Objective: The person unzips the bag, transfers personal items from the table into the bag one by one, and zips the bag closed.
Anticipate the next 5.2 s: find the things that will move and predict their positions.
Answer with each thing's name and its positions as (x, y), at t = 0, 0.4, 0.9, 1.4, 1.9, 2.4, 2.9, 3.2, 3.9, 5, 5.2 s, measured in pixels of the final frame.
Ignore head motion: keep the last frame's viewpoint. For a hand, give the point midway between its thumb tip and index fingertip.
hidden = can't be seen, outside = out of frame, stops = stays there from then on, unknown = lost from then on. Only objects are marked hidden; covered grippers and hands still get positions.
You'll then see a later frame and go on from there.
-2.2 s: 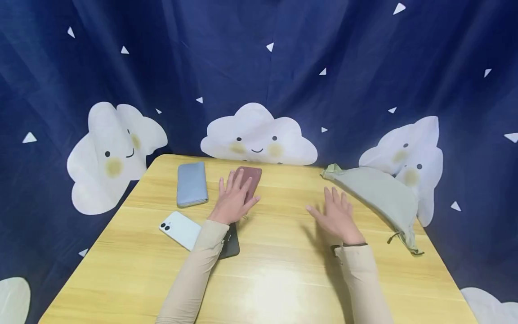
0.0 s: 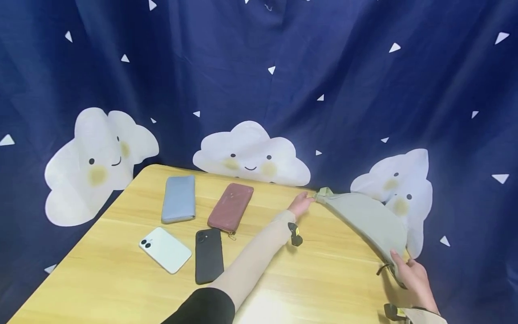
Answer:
grey-green waist bag: (370, 219) (370, 218) (370, 218) (369, 218) (363, 218) (356, 220) (346, 222) (339, 223) (331, 222) stops
left hand: (311, 195) (314, 196) (319, 195) (319, 196) (314, 197) (304, 197) (291, 200) (283, 201) (273, 202) (299, 228) (308, 233)
right hand: (404, 256) (403, 255) (402, 252) (401, 249) (397, 251) (388, 252) (378, 252) (371, 253) (361, 253) (359, 265) (359, 263)

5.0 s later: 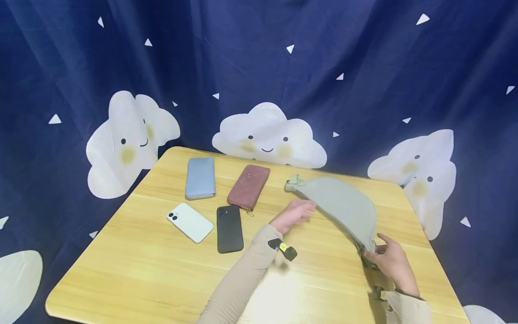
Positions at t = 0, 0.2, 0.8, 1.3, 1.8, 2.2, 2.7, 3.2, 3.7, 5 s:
left hand: (314, 208) (323, 213) (347, 233) (351, 235) (354, 243) (353, 249) (349, 248) (348, 248) (346, 245) (342, 240)

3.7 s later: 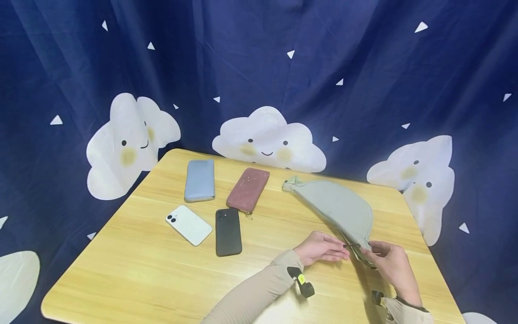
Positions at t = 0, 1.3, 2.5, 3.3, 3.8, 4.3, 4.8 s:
left hand: (344, 249) (341, 244) (339, 243) (334, 240) (333, 238) stops

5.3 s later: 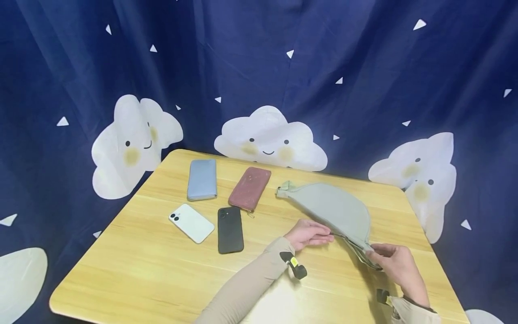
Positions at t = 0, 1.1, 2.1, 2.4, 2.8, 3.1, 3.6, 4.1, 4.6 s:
left hand: (330, 233) (326, 231) (321, 229) (320, 228) (318, 227) (317, 227) (315, 226) (312, 224) (311, 222)

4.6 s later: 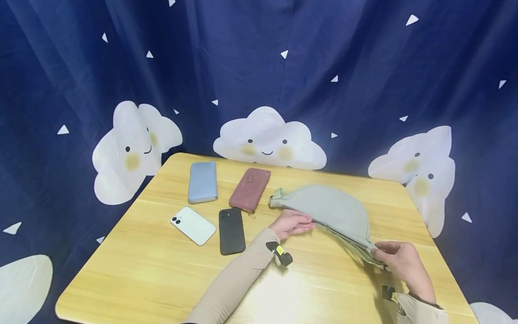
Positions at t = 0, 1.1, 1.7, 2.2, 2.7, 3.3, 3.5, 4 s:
left hand: (311, 221) (306, 218) (303, 217) (303, 216) (299, 214) (297, 212) stops

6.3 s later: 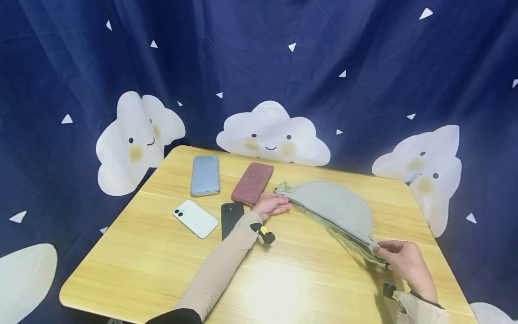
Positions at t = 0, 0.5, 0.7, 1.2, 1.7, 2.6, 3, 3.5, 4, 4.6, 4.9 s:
left hand: (287, 201) (287, 200) (287, 200) (285, 196) (285, 195) (284, 192) (283, 191) (281, 189) (278, 187) (277, 183) (274, 180)
right hand: (375, 248) (376, 248) (375, 248) (377, 248) (376, 248) (377, 248) (378, 249) (379, 249) (379, 249) (376, 249) (364, 257)

